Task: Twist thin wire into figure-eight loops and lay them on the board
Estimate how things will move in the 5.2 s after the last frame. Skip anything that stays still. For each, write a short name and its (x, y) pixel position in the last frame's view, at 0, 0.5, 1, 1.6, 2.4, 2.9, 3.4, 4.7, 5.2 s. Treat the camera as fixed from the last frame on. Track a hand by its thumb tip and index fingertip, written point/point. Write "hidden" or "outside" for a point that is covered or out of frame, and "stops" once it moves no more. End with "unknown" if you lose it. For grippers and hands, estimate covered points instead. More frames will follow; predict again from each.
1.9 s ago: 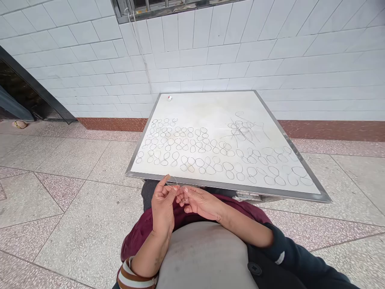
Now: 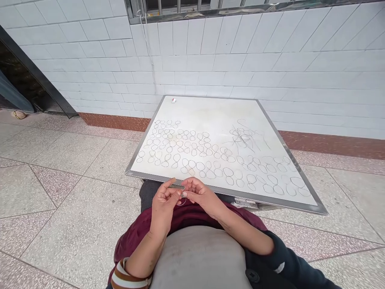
left hand: (180, 191)/(175, 181) (178, 189)/(175, 181) (177, 189)/(173, 179) (175, 187)/(169, 178) (175, 188)/(168, 178) (177, 187)/(170, 178) (177, 188)/(171, 179) (177, 190)/(172, 181) (178, 191)/(174, 181)
right hand: (182, 194)/(182, 186) (186, 181)/(185, 183) (183, 182)/(183, 183) (179, 190)/(180, 190) (181, 192)/(179, 191) (183, 191)/(180, 193) (182, 192)/(181, 193) (183, 193)/(182, 193) (183, 184)/(182, 184)

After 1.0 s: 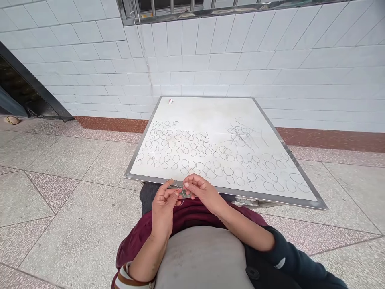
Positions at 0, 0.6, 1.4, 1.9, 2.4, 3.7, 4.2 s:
right hand: (184, 183)/(184, 185) (180, 192)/(181, 191) (182, 193)/(180, 192) (184, 192)/(181, 194) (183, 194)/(182, 194) (184, 194)/(183, 194) (184, 185)/(183, 186)

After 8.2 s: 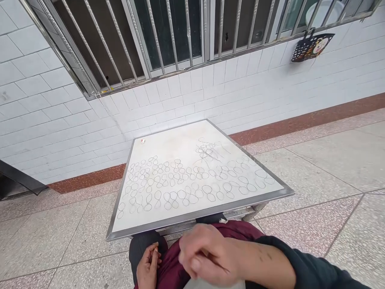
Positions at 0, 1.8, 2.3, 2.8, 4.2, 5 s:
thin wire strand: hidden hidden (202, 153) (200, 149) (167, 213) (163, 227)
right hand: (186, 263)/(180, 266) (204, 161)/(206, 159) (201, 155)/(203, 153) (200, 146)/(200, 148) (166, 216)/(170, 218) (164, 230)/(164, 229)

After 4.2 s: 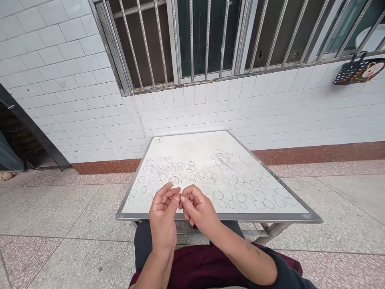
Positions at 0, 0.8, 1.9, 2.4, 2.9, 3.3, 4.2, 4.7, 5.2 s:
thin wire strand: (180, 195) (174, 207) (170, 210) (172, 211) (175, 210) (179, 211) (180, 219) stops
left hand: (178, 196)/(169, 185) (172, 201)/(165, 193) (169, 205)/(165, 194) (164, 204)/(158, 194) (168, 205)/(160, 195) (172, 207)/(164, 195) (182, 219)/(178, 202) (182, 218)/(179, 205) (181, 218)/(177, 206)
right hand: (180, 197)/(182, 201) (174, 211)/(175, 210) (176, 214)/(174, 218) (186, 211)/(182, 213) (190, 199)/(184, 199) (192, 198)/(186, 195) (191, 216)/(179, 218) (190, 215)/(180, 218) (187, 213)/(184, 215)

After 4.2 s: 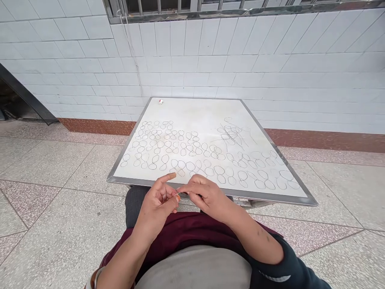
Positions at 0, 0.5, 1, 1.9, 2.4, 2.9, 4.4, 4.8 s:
right hand: (191, 192)/(177, 193) (190, 192)/(178, 193) (186, 189)/(182, 190) (188, 185)/(184, 190) (185, 198)/(183, 196) (184, 195)/(183, 198) (189, 192)/(185, 193) (190, 194)/(184, 190)

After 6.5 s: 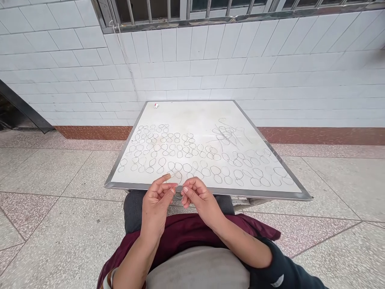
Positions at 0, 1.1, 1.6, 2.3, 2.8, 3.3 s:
thin wire strand: (179, 193) (180, 193) (178, 195) (187, 200) stops
left hand: (174, 188)/(169, 176) (176, 189)/(173, 176) (176, 187)/(168, 174) (184, 196)/(175, 178) stops
right hand: (183, 187)/(184, 189) (182, 187)/(184, 190) (181, 191)/(182, 192) (192, 199)/(180, 185) stops

